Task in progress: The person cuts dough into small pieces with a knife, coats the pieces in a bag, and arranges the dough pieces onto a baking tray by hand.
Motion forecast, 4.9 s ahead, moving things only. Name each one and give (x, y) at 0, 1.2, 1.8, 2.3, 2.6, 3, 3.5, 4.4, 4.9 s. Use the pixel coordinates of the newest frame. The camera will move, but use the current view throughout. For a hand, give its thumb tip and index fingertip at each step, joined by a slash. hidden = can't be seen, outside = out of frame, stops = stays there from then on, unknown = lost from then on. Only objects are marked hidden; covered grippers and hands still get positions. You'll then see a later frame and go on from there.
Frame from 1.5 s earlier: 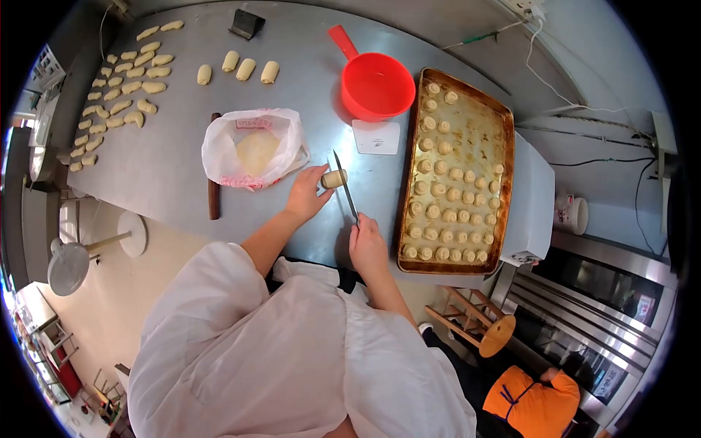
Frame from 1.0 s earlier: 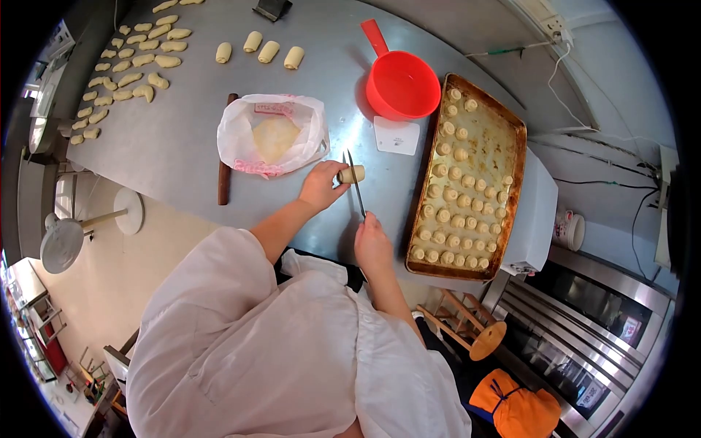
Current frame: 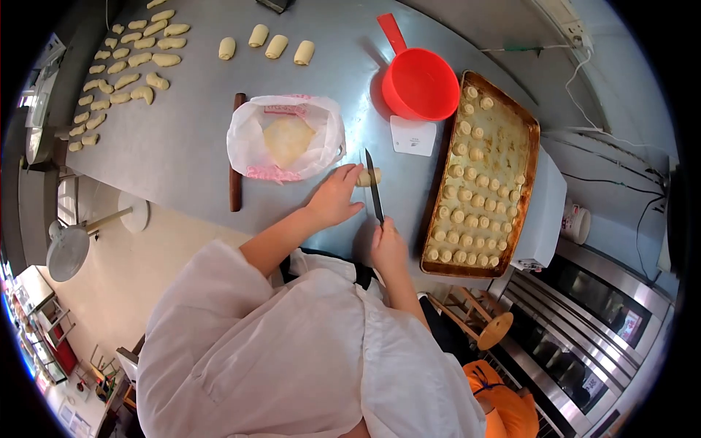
kitchen knife: (375, 188) (389, 192) (415, 211) (405, 209) (402, 209) (400, 206) (397, 197) (364, 196) (337, 215)
rolled dough piece: (227, 48) (243, 86) (402, 199) stops
rolled dough piece: (259, 35) (259, 35) (259, 35) (259, 35) (259, 35) (259, 35) (259, 35) (321, 197) (325, 204)
left hand: (361, 203)/(361, 170) (236, 78)/(249, 75) (399, 208)/(406, 182) (396, 210)/(400, 192) (396, 210)/(400, 194) (393, 214)/(396, 192) (257, 32)/(241, 27) (322, 215)/(317, 187) (325, 222)/(314, 202)
right hand: (378, 226)/(383, 220) (387, 234)/(394, 223) (415, 249)/(420, 239) (407, 246)/(412, 242) (404, 245)/(407, 243) (401, 243)/(405, 236) (390, 240)/(399, 231) (371, 240)/(375, 226) (358, 249)/(360, 240)

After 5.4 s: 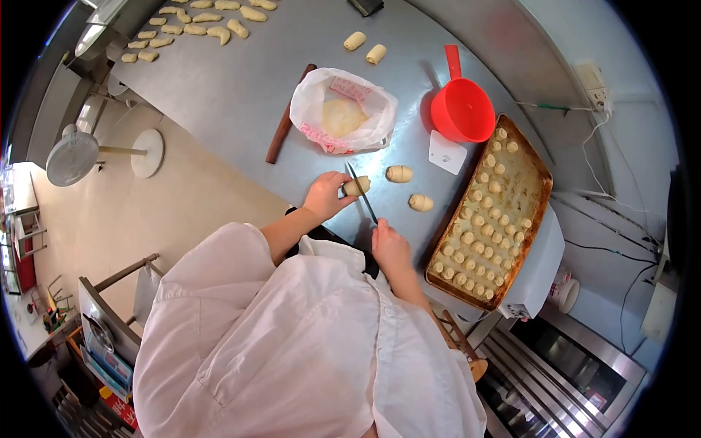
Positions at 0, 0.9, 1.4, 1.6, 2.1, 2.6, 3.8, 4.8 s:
kitchen knife: (364, 195) (427, 147) (432, 161) stops
rolled dough piece: (356, 186) (357, 187) (355, 190) (356, 192) (371, 162) (394, 130) (345, 111) hidden
small dough half: hidden hidden hidden hidden (392, 165) (469, 107) (376, 96) hidden
left hand: (354, 198)/(349, 181) (357, 201)/(350, 176) (351, 199)/(351, 185) (349, 200)/(352, 186) (370, 175)/(379, 153) (391, 140)/(394, 125) (342, 113)/(349, 111) (337, 103)/(339, 93)
right hand: (375, 231)/(381, 226) (435, 180)/(442, 165) (367, 197)/(363, 180) (366, 200)/(370, 189) (384, 178)/(391, 163) (467, 108)/(471, 103) (373, 109)/(378, 97) (355, 94)/(353, 88)

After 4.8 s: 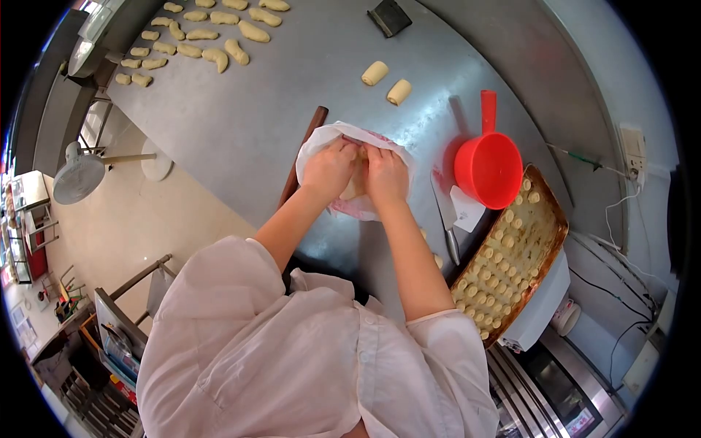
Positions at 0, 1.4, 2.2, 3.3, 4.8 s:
rolled dough piece: hidden (444, 256) (512, 247) stops
small dough half: hidden (470, 271) (520, 257) (518, 250) (518, 250)
left hand: (351, 163)/(354, 150) (455, 259)/(461, 260) (519, 259)/(524, 252) (334, 188)/(333, 169) (321, 193)/(308, 160)
right hand: (371, 156)/(369, 146) (481, 285)/(478, 273) (523, 265)/(530, 260) (412, 252)/(427, 233) (382, 189)/(388, 186)

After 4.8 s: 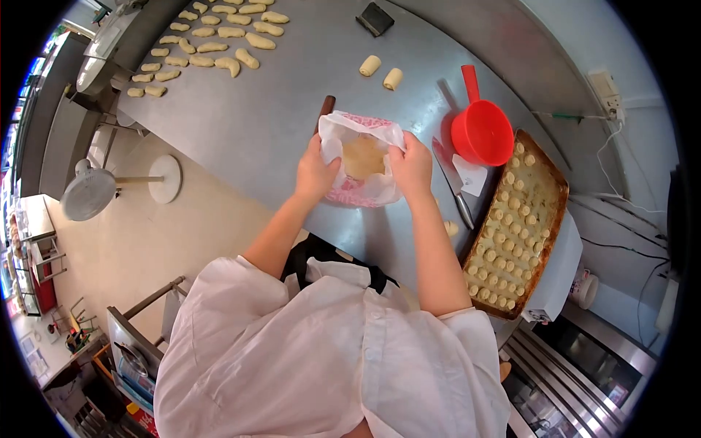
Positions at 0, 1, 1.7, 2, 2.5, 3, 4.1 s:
white plastic bag of coating: (360, 159) (391, 146) stops
rolled dough piece: hidden (425, 200) (421, 214) (425, 215) (392, 164) (408, 182) (420, 211)
small dough half: hidden hidden hidden (441, 216) (500, 141) (493, 124) (434, 216)
left hand: (339, 162)/(324, 135) (387, 184)/(395, 176) (415, 219)/(423, 205) (426, 228)/(427, 198) (390, 166)/(391, 149) (405, 181)/(408, 171) (418, 214)/(429, 196)
right hand: (393, 146)/(398, 145) (436, 185)/(450, 168) (428, 225)/(430, 208) (434, 224)/(445, 202) (496, 146)/(506, 131) (491, 125)/(496, 117) (435, 222)/(439, 202)

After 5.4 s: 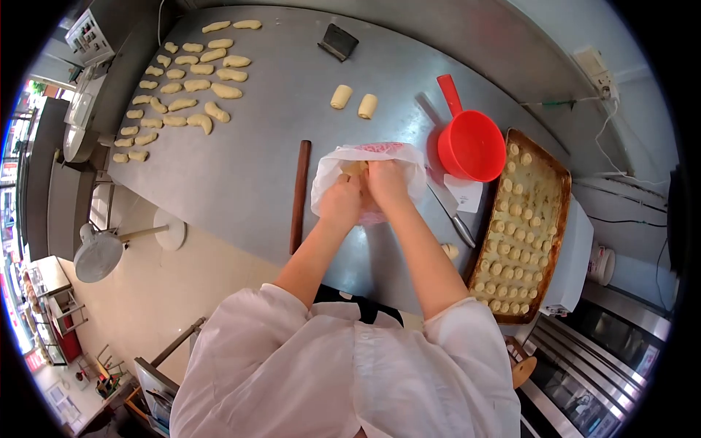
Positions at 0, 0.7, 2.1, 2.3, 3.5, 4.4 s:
rolled dough piece: (350, 170) (408, 223) (531, 198) (529, 196) (518, 189) (518, 189)
rolled dough piece: (449, 251) (449, 251) (449, 251) (449, 251) (437, 275) (383, 244)
small dough half: hidden (439, 230) (537, 226) (533, 221) stops
small dough half: hidden hidden hidden hidden (449, 280) (467, 148)
left hand: (358, 194)/(355, 180) (405, 225)/(414, 209) (536, 204)/(539, 200) (531, 205)/(540, 193) (437, 288)/(440, 262) (386, 247)/(384, 231)
right hand: (370, 169)/(368, 162) (461, 240)/(448, 227) (545, 231)/(556, 225) (549, 235)/(562, 229) (443, 288)/(451, 269) (468, 146)/(471, 146)

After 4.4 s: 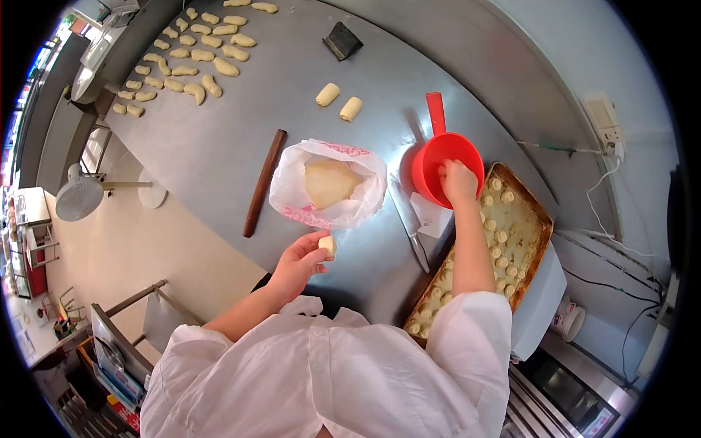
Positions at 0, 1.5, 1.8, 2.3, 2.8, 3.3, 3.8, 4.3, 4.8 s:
rolled dough piece: (326, 246) hidden hidden (348, 213) (484, 229) (504, 212) stops
small dough half: (442, 171) hidden hidden (384, 225) (500, 258) (511, 221) (510, 220) (511, 198) (509, 196)
left hand: (324, 249)/(328, 233) (316, 174)/(319, 163) (317, 176)/(320, 168) (337, 204)/(353, 205) (484, 238)/(489, 221) (504, 217)/(510, 207) (501, 220)/(506, 207) (480, 240)/(492, 230) (406, 277)/(418, 267)
right hand: (444, 169)/(447, 170) (339, 172)/(338, 161) (343, 176)/(342, 165) (396, 232)/(390, 214) (497, 262)/(505, 254) (509, 223)/(518, 216) (504, 226)/(516, 217) (509, 200)/(519, 192) (518, 206)/(532, 196)

